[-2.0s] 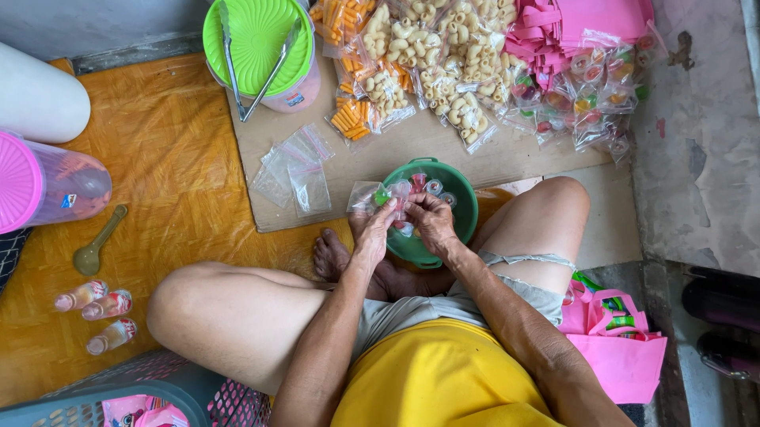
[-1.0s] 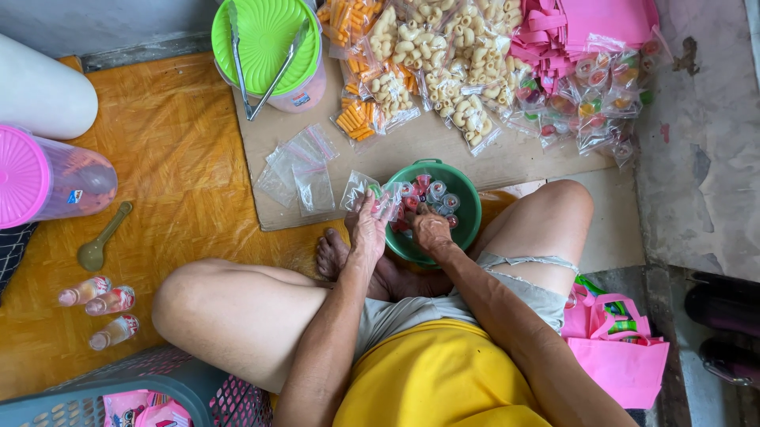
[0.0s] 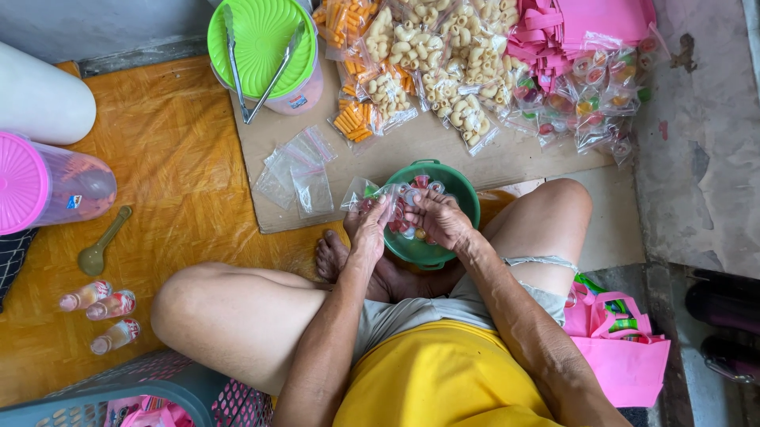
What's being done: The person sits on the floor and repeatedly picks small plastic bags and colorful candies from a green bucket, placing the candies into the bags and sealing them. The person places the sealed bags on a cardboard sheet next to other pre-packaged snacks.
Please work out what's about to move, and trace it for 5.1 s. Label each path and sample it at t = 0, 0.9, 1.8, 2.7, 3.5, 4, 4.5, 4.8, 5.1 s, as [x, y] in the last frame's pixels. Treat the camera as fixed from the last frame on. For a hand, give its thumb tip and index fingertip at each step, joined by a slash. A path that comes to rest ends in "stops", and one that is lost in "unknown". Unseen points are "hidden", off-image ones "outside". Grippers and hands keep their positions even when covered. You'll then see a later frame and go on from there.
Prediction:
clear plastic zip bag: [369, 198] [373, 197] [382, 202] [407, 207] stops
pale purple jelly cup: [412, 198] [393, 201] hidden hidden hidden hidden hidden hidden hidden
left hand: [391, 195]/[376, 192] [379, 192]/[379, 192] [398, 199]/[390, 194] [402, 195]/[407, 199] [398, 198]/[399, 199] [404, 200]/[404, 202] [406, 201]/[397, 196] [408, 207]/[389, 191] [400, 205]/[382, 192]
right hand: [415, 195]/[412, 196] [388, 214]/[399, 192] [398, 206]/[396, 203] [421, 194]/[429, 182] [419, 197]/[427, 187] [413, 201]/[422, 192] [418, 203]/[427, 197] [411, 207]/[420, 200] [418, 203]/[426, 196]

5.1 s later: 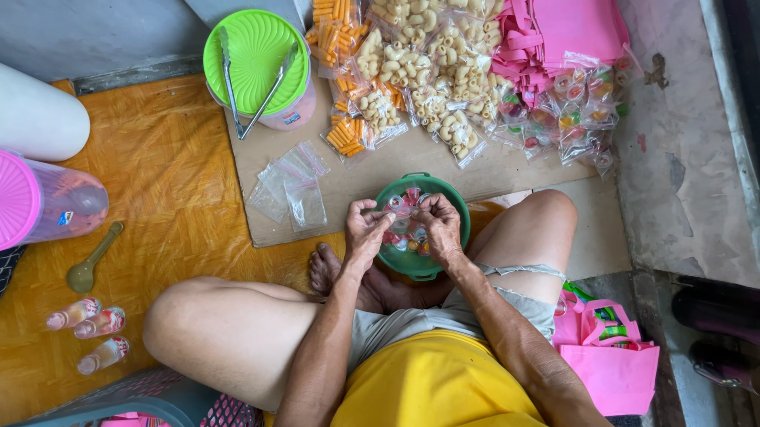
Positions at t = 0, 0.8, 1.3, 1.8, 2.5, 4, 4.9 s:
clear plastic zip bag: [401, 221] [406, 222] [565, 137] [576, 94] stops
clear plastic zip bag: [305, 203] [305, 203] [305, 203] [305, 203] [288, 195] [363, 218] [375, 207]
orange jelly cup: hidden hidden [427, 243] [427, 243] [427, 243] hidden [412, 211]
left hand: [393, 216]/[376, 204] [398, 215]/[398, 214] [339, 197]/[327, 199] [306, 207]/[287, 211] [286, 209]/[272, 203] [379, 211]/[378, 212] [398, 208]/[389, 212]
right hand: [411, 214]/[418, 207] [422, 205]/[425, 196] [551, 160]/[536, 160] [513, 198]/[510, 190] [494, 202]/[496, 192] [422, 235]/[429, 232] [411, 218]/[419, 203]

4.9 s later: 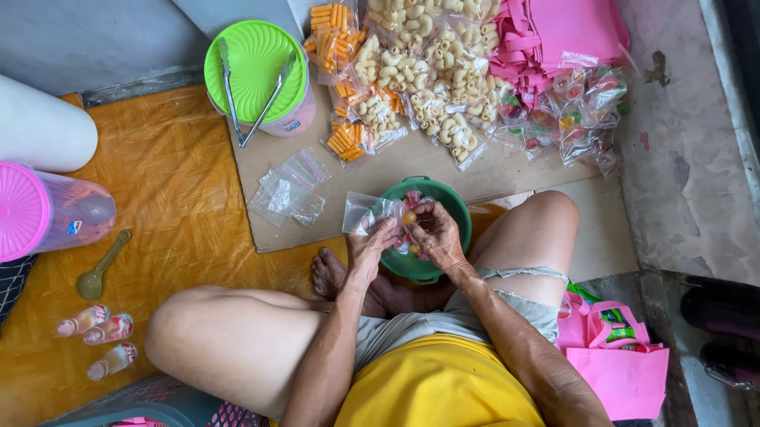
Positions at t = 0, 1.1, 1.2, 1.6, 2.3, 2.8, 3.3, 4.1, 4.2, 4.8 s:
clear plastic zip bag: [373, 215] [360, 221] [358, 219] [359, 218] [374, 221] [375, 221] [360, 223] [360, 221] [364, 221] [372, 220]
orange jelly cup: [408, 218] hidden hidden hidden hidden hidden [366, 232] [365, 231] [368, 231] hidden
red jelly cup: hidden hidden hidden [396, 242] [398, 219] [381, 218] [364, 217] [365, 216] [369, 216] [377, 216]
left hand: [396, 216]/[388, 219] [377, 212]/[364, 210] [374, 210]/[361, 208] [375, 212]/[364, 209] [392, 218]/[383, 214] [390, 222]/[383, 214] [377, 219]/[373, 213] [377, 218]/[372, 211] [380, 218]/[375, 211] [387, 218]/[383, 213]
right hand: [409, 224]/[416, 210] [401, 221]/[398, 218] [390, 239]/[387, 235] [390, 242]/[388, 232] [401, 226]/[406, 216] [406, 226]/[394, 223] [403, 251]/[402, 246] [410, 249]/[411, 235] [403, 233]/[410, 216] [388, 232]/[397, 223]

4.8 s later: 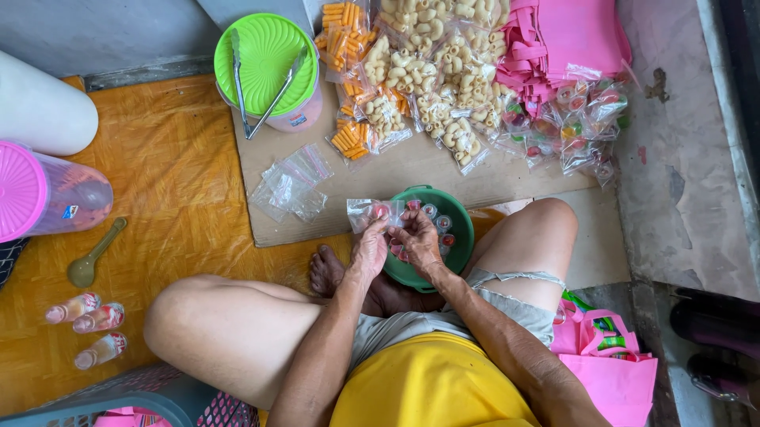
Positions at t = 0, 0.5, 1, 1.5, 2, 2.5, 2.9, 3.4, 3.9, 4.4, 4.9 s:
clear plastic zip bag: [374, 215] [376, 216] [409, 224] [405, 224] [405, 226] [408, 230] stops
left hand: [389, 214]/[384, 209] [388, 210]/[388, 205] [405, 216]/[405, 211] [393, 213]/[387, 202] [400, 219]/[390, 207] [404, 221]/[395, 210] [403, 223]/[393, 209] [400, 224]/[389, 206] [392, 219]/[382, 210] [403, 211]/[395, 200] [402, 214]/[403, 217]
right hand: [389, 228]/[399, 219] [398, 223]/[395, 221] [421, 210]/[423, 198] [421, 210]/[425, 203] [419, 212]/[427, 203] [411, 217]/[422, 206] [416, 216]/[426, 207] [413, 220]/[425, 210] [422, 215]/[435, 209] [425, 210]/[438, 207] [409, 216]/[420, 208]

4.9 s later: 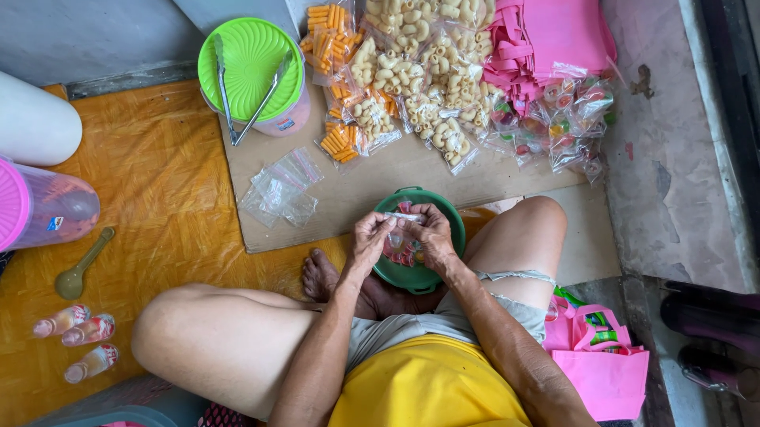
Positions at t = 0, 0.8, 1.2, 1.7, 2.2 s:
clear plastic zip bag: [403, 231] [524, 119] stops
left hand: [392, 217]/[393, 220] [320, 211]/[318, 215] [312, 219]/[302, 213] [314, 225]/[310, 220] [305, 222]/[293, 207]
right hand: [399, 219]/[410, 210] [504, 182]/[496, 186] [472, 194]/[470, 194] [456, 195]/[456, 196] [434, 201]/[438, 201]

